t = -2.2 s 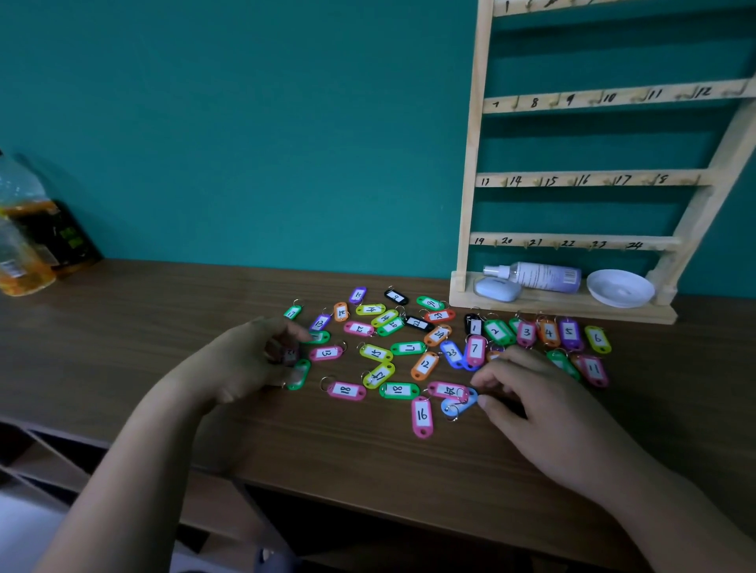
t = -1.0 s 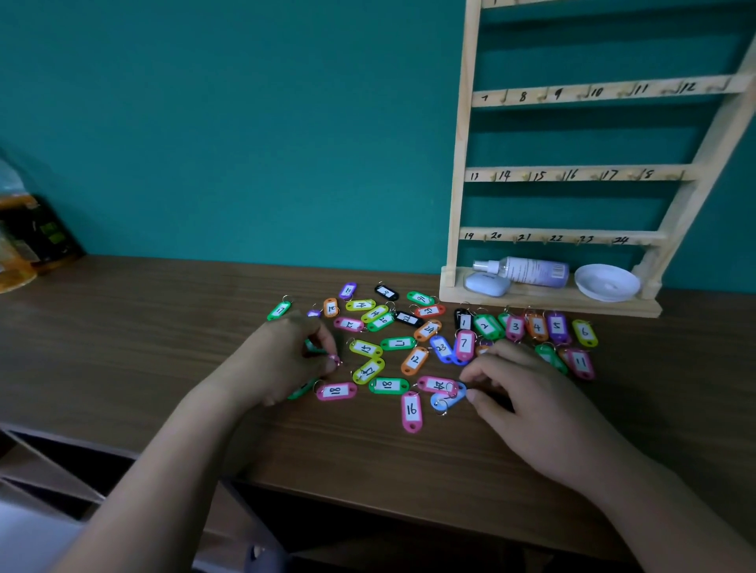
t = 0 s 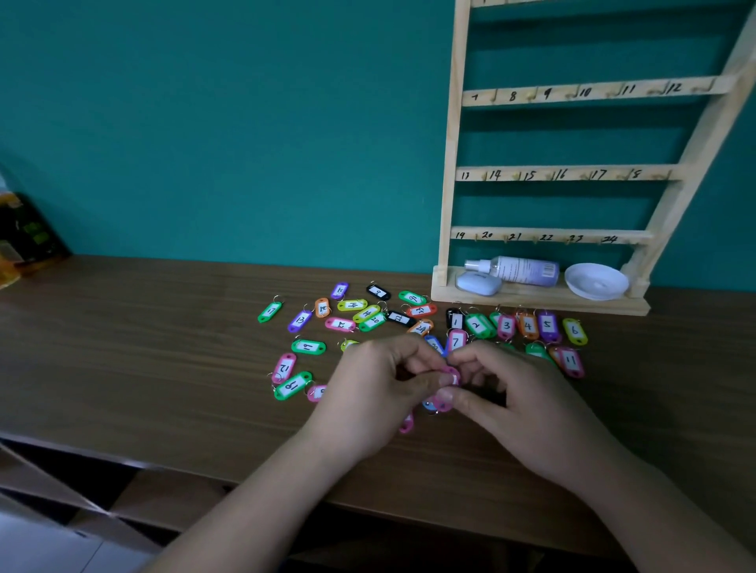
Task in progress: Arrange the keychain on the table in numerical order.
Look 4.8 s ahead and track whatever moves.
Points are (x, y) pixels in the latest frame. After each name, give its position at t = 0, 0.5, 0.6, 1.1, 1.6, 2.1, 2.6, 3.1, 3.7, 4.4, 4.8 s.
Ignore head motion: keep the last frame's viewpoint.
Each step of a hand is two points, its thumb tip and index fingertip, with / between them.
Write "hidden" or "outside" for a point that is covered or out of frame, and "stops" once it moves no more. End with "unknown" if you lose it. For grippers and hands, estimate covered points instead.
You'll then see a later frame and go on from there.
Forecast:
pink key tag 13: (446, 389) (464, 376) (465, 375) (465, 375) (556, 350) (606, 359) (550, 380) (547, 371) (542, 369) (469, 383) (456, 387)
orange key tag 12: (407, 359) (407, 359) (412, 355) (409, 356) (464, 342) (509, 362) (527, 354) (534, 348) (543, 340) (603, 361) (595, 366)
left hand: (447, 376)/(441, 376) (405, 352)/(401, 345) (417, 349)/(401, 342) (411, 354)/(401, 347) (464, 341)/(465, 346) (507, 352)/(505, 358) (516, 354)/(517, 346) (537, 360)/(541, 353) (541, 359)/(536, 364) (475, 371)/(463, 368) (461, 373)/(448, 368)
right hand: (443, 399)/(447, 378) (462, 382)/(462, 365) (462, 383)/(461, 367) (464, 379)/(461, 369) (557, 336)/(548, 325) (604, 340)/(602, 335) (548, 367)/(556, 333) (544, 352)/(554, 334) (551, 346)/(542, 345) (602, 343)/(606, 341) (595, 343)/(601, 341)

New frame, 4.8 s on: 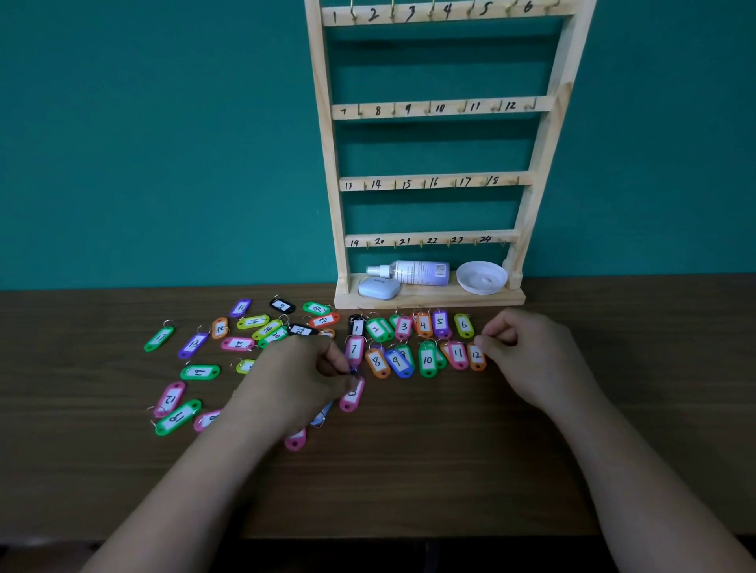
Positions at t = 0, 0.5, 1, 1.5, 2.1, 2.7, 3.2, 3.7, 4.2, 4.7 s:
pink key tag 26: (305, 394) (305, 394) (305, 394) (293, 392) (287, 389) stops
left hand: (356, 379)/(342, 375) (302, 343)/(306, 350) (299, 373)/(297, 366) (299, 393)/(280, 386) (294, 350)/(288, 337) (255, 347)/(268, 326) (224, 331)/(222, 318) (250, 342)/(252, 326) (267, 324)/(263, 315) (266, 329)/(256, 325)
right hand: (476, 335)/(480, 333) (434, 345)/(430, 342) (367, 401)/(362, 399) (361, 411)/(355, 409) (362, 411)/(358, 410) (362, 411)/(357, 409) (360, 412)/(355, 410) (360, 411)/(355, 411) (358, 408)/(353, 407) (379, 378)/(368, 376)

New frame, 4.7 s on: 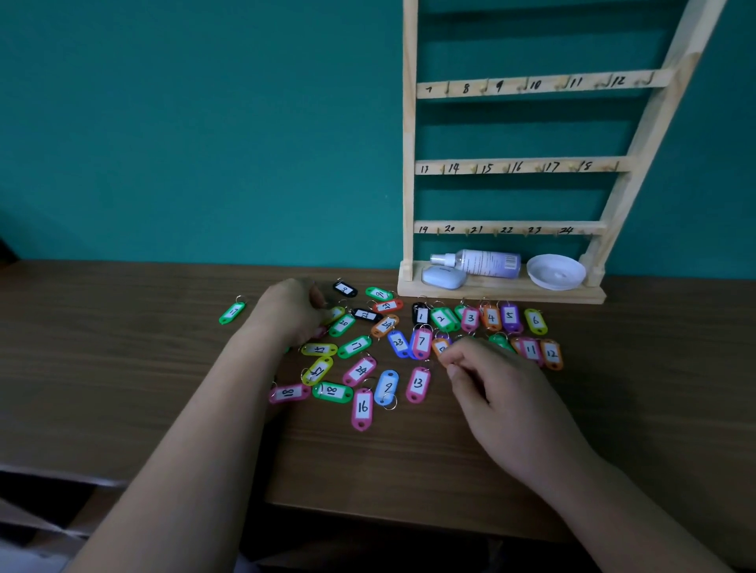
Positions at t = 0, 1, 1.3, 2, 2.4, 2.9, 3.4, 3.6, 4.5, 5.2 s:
yellow key tag 14: hidden hidden (338, 295) (350, 295) (358, 295) (448, 342) (464, 389) (465, 391) (461, 391) (465, 385)
yellow key tag 14: (334, 314) (334, 314) (334, 314) (337, 312) (363, 300) (455, 354) (459, 385) (447, 393) stops
left hand: (330, 310)/(321, 305) (321, 317)/(312, 323) (334, 296)/(322, 304) (338, 317)/(326, 313) (355, 304)/(344, 298) (446, 359)/(433, 343) (433, 383)/(421, 370) (432, 389)/(416, 374) (436, 394)/(429, 385) (443, 399)/(438, 388)
right hand: (451, 368)/(440, 365) (443, 378)/(437, 384) (443, 379)/(439, 388) (441, 379)/(438, 386) (445, 373)/(437, 372) (459, 338)/(462, 330) (458, 361)/(456, 351) (456, 364)/(453, 357) (458, 379)/(457, 370) (465, 387)/(466, 364)

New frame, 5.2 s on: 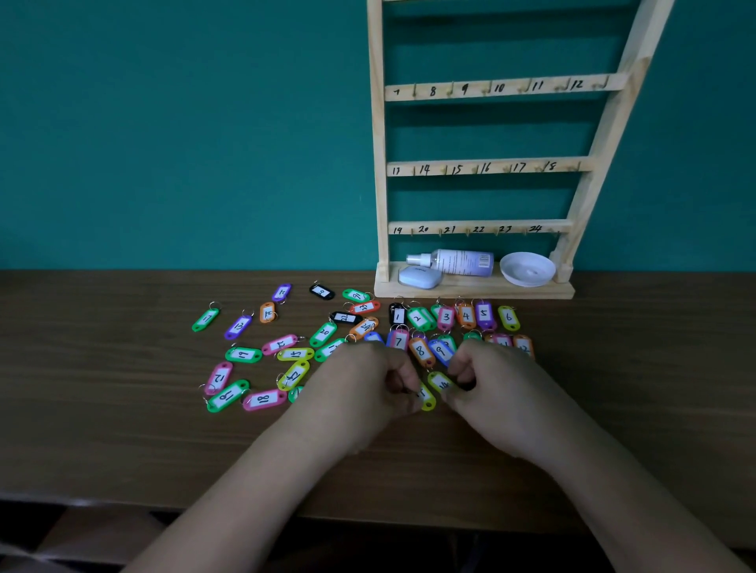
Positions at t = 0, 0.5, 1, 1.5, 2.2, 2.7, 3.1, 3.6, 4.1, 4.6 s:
purple key tag 21: (281, 292) (281, 292) (281, 292) (281, 292) (281, 292) (281, 292) (283, 293) (302, 288) (407, 352) (412, 363)
left hand: (420, 398)/(414, 388) (420, 398)/(421, 389) (424, 393)/(421, 383) (370, 378)/(376, 368) (331, 320)/(330, 324) (280, 279)/(268, 286) (284, 290)/(271, 293) (301, 292)/(291, 289) (391, 342)/(406, 343) (405, 334)/(397, 336)
right hand: (441, 386)/(442, 363) (447, 384)/(452, 389) (440, 373)/(452, 391) (435, 366)/(443, 384) (438, 357)/(454, 382) (437, 350)/(458, 374) (440, 349)/(459, 373) (438, 350)/(456, 373) (419, 340)/(421, 322) (427, 343)/(421, 350)

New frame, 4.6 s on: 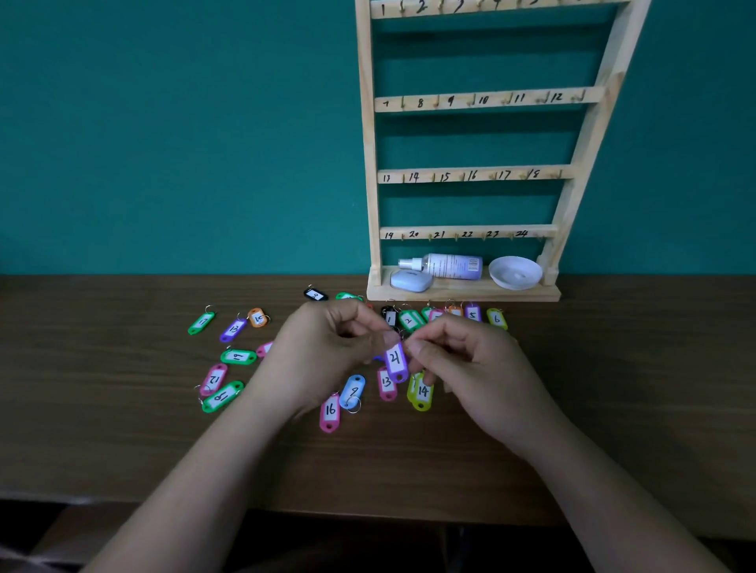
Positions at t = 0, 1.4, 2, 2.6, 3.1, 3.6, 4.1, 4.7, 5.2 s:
light blue key tag 6: (352, 391) (352, 391) (351, 398) (368, 398) (393, 374) (496, 305) (499, 318) (489, 320) (479, 321)
purple key tag 21: (397, 362) (355, 360) (365, 366) stops
left hand: (394, 335)/(386, 338) (356, 338)/(349, 343) (361, 391)/(350, 380) (374, 381)/(366, 376) (396, 343)/(378, 350) (381, 350)/(370, 357) (379, 350)/(370, 360) (295, 323)/(295, 331) (279, 365)/(276, 356)
right hand: (415, 344)/(409, 350) (407, 366)/(402, 367) (409, 368)/(402, 365) (390, 392)/(386, 379) (393, 372)/(391, 373) (494, 298)/(503, 293) (500, 312)/(508, 311) (449, 330)/(443, 326) (381, 390)/(378, 392)

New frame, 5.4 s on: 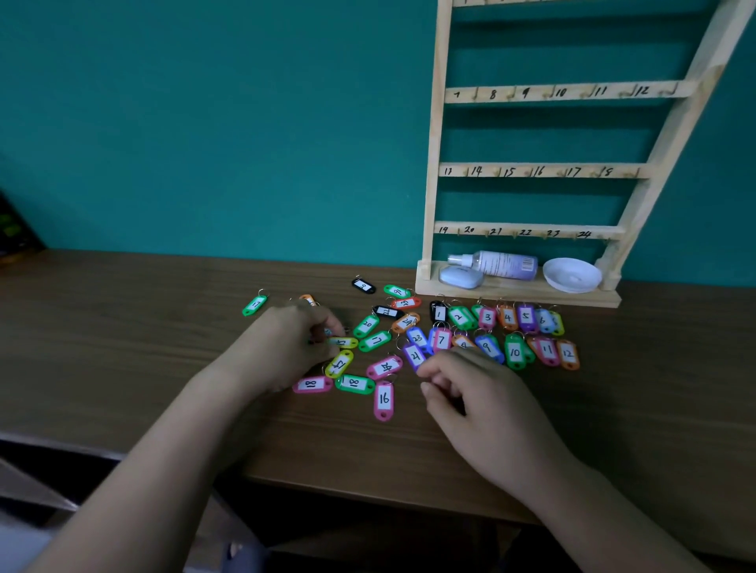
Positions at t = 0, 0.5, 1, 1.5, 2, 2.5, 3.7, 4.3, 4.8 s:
green key tag 19: (294, 340) (294, 340) (294, 340) (294, 340) (302, 339) (339, 340) (360, 417) stops
yellow key tag 15: (343, 343) (343, 343) (343, 343) (343, 343) (343, 343) (343, 343) (343, 343) (342, 347) (353, 332)
left hand: (336, 347)/(342, 334) (313, 328)/(334, 321) (272, 326)/(284, 322) (298, 340)/(295, 331) (300, 338)/(297, 331) (333, 332)/(344, 322) (329, 330)/(326, 322) (331, 333)/(325, 330) (339, 316)/(336, 316)
right hand: (427, 391)/(424, 388) (428, 392)/(426, 393) (426, 395)/(423, 393) (425, 395)/(423, 397) (469, 354)/(464, 349) (472, 346)/(463, 342) (437, 375)/(433, 372) stops

